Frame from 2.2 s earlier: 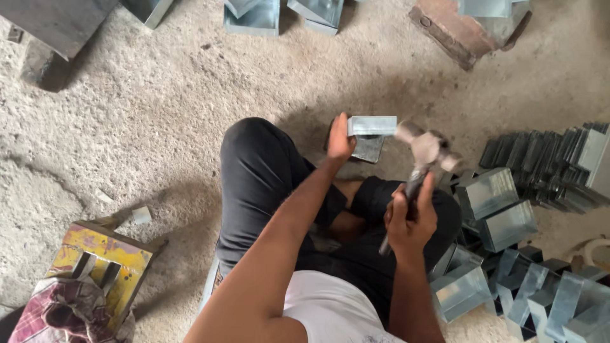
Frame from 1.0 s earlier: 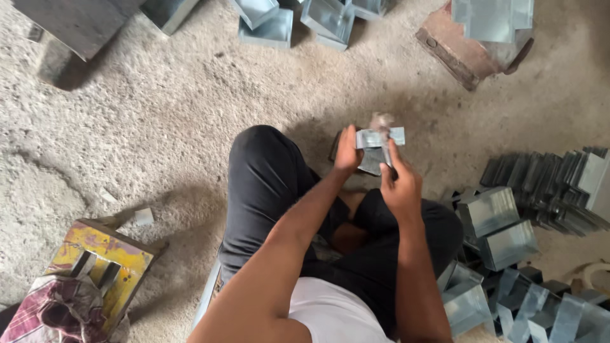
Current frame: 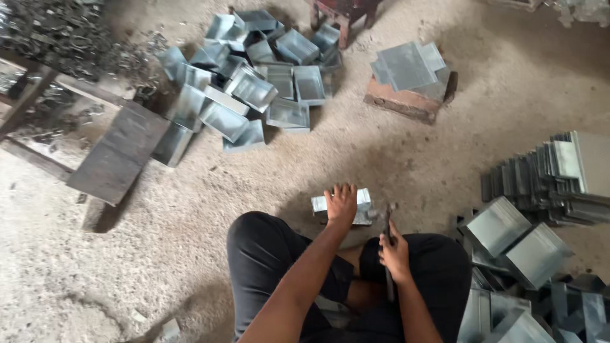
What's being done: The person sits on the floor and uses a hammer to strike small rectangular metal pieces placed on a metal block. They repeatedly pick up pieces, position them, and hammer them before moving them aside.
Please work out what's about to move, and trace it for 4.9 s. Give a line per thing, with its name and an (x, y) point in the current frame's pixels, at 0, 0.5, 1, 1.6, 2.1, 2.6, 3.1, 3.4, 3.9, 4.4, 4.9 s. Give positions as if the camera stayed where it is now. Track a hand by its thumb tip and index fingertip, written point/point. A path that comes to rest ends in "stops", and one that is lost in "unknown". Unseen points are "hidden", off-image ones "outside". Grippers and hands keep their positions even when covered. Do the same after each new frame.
ball-peen hammer: (387, 233) (385, 236) (383, 235) (371, 239) (362, 233) (357, 239) (381, 237) (387, 238) (384, 239) (437, 236) (390, 236)
shallow sheet-metal box: (341, 203) (345, 214) (338, 212) (367, 199) (363, 201) (359, 196) (341, 206) (336, 204) (342, 199) (338, 206) (339, 209)
left hand: (351, 198)/(352, 188) (340, 207)/(343, 191) (318, 211)/(312, 187) (363, 215)/(378, 191) (372, 205)/(371, 193) (361, 202)/(362, 183) (329, 203)/(326, 193) (345, 224)/(346, 219) (349, 216)/(348, 210) (357, 193)/(347, 199) (357, 196)/(347, 204)
right hand: (381, 235)/(388, 220) (379, 239)/(387, 225) (378, 240)/(388, 227) (365, 245)/(376, 227) (357, 236)/(365, 216) (356, 250)/(361, 230) (374, 238)/(387, 227) (379, 240)/(392, 223) (379, 235)/(386, 219) (419, 244)/(439, 227) (386, 238)/(391, 224)

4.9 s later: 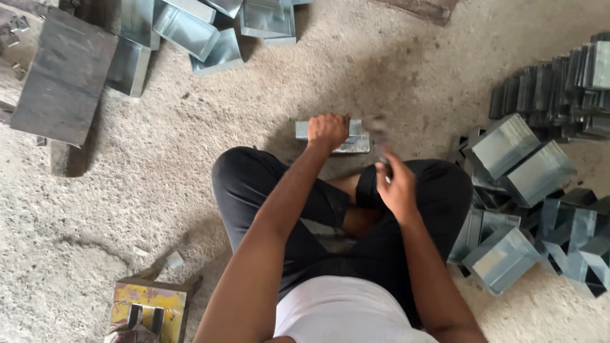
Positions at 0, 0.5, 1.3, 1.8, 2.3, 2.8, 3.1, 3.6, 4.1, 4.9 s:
ball-peen hammer: (384, 160) (396, 165) (410, 145) (397, 158) (386, 153) (386, 156) (387, 156) (385, 154) (386, 170) (380, 150)
left hand: (349, 114)/(339, 124) (353, 109)/(342, 119) (354, 113)/(343, 122) (352, 108)/(339, 112) (362, 116)/(339, 121) (360, 114)/(338, 119) (356, 110)/(337, 124) (358, 111)/(338, 120) (362, 120)/(342, 124) (360, 113)/(341, 117)
right hand: (379, 162)/(386, 147) (387, 172)/(400, 151) (399, 156)/(414, 138) (388, 160)/(399, 147) (377, 160)/(387, 148) (377, 160)/(389, 147) (377, 160)/(389, 145) (375, 159)/(387, 145) (374, 165)/(385, 152) (369, 144)/(380, 131)

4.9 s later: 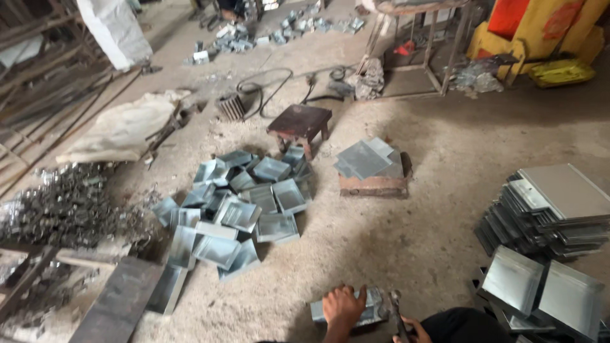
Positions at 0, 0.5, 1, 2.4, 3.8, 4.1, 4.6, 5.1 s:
ball-peen hammer: (399, 322) hidden hidden (405, 320) (381, 303) (401, 285) (391, 288) (404, 301)
shallow sheet-metal box: (343, 309) hidden hidden (349, 301) (361, 318) (363, 316) (364, 314) (348, 297)
left hand: (363, 287)/(349, 294) (356, 289)/(340, 295) (357, 283)/(341, 289) (373, 285)/(360, 294) (355, 298)/(366, 284) (354, 299)/(366, 284) (355, 299)/(366, 284) (359, 290)/(362, 277)

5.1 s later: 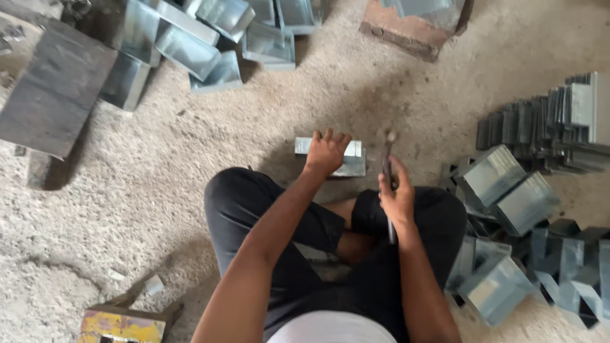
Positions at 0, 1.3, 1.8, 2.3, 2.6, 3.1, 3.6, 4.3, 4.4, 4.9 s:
ball-peen hammer: (388, 170) (390, 192) (327, 160) (368, 162) (407, 188) (371, 167) (378, 174) (391, 194) (393, 200) (389, 187)
shallow sheet-metal box: (328, 149) (356, 134) (347, 129) (349, 134) (335, 160) (330, 158) (322, 149) (329, 149) (334, 145) (365, 145)
left hand: (342, 145)/(349, 134) (334, 142)/(332, 127) (332, 146)/(328, 135) (330, 149)/(320, 129) (320, 147)/(318, 127) (319, 149)/(320, 122) (343, 165)/(340, 148) (347, 133)/(340, 137) (345, 129)/(340, 135) (339, 138)/(339, 148)
right hand: (381, 177)/(393, 158) (379, 201)/(396, 172) (328, 175)/(332, 145) (365, 177)/(377, 152) (397, 194)/(413, 172) (369, 173)/(381, 154) (371, 186)/(382, 170) (380, 198)/(393, 179) (381, 205)/(395, 185) (380, 200)/(390, 184)

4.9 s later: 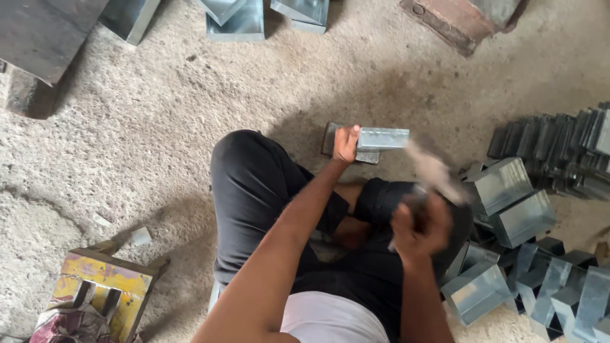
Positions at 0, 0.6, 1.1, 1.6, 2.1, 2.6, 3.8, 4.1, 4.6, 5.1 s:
ball-peen hammer: (421, 192) (390, 175) (394, 182) (384, 180) (380, 181) (393, 184) (393, 182) (393, 182) (393, 182) (381, 166)
shallow sheet-metal box: (381, 139) (382, 138) (344, 133) (348, 133) (335, 126) outside outside stops
shallow sheet-metal box: (478, 292) (478, 292) (478, 292) (478, 292) (478, 292) hidden hidden (492, 200) (322, 151) (319, 130)
left hand: (357, 126)/(354, 136) (361, 130)/(357, 138) (359, 143)/(362, 134) (306, 94)/(307, 91) (315, 121)/(308, 103) (290, 49)/(275, 22) (323, 119)/(323, 111) (347, 142)/(352, 133) (319, 123)/(306, 109) (325, 112)/(331, 99)
right hand: (405, 203)/(421, 189) (384, 193)/(399, 171) (386, 179)/(395, 168) (374, 181)/(383, 170) (369, 186)/(381, 166) (394, 186)/(396, 168) (473, 206)/(514, 205) (465, 198)/(518, 193) (342, 152)/(375, 122) (373, 169)/(375, 164)

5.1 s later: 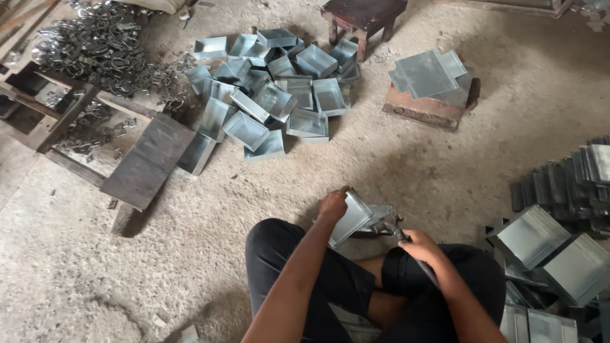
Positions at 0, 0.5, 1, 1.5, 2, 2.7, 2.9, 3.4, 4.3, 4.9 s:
ball-peen hammer: (405, 240) (410, 243) (400, 236) (395, 229) (424, 232) (373, 221) (394, 227) (424, 228) (364, 215) (411, 215)
shallow sheet-metal box: (345, 217) (353, 228) (353, 229) (357, 229) (382, 199) (388, 203) (390, 205) (359, 217) (388, 200) (360, 210)
left hand: (344, 200)/(348, 189) (361, 213)/(368, 207) (364, 216)/(374, 209) (363, 214)/(374, 209) (365, 211)/(362, 194) (375, 221)/(368, 204) (377, 218)/(372, 203) (378, 209)/(378, 207) (374, 215)/(369, 199) (377, 211)/(377, 198)
right hand: (398, 244)/(400, 240) (397, 243)/(407, 224) (393, 239)/(401, 221) (391, 236)/(395, 218) (415, 237)/(430, 217) (372, 227)/(376, 205) (388, 232)/(395, 210) (417, 231)/(429, 211) (365, 224)/(364, 201) (404, 226)/(417, 203)

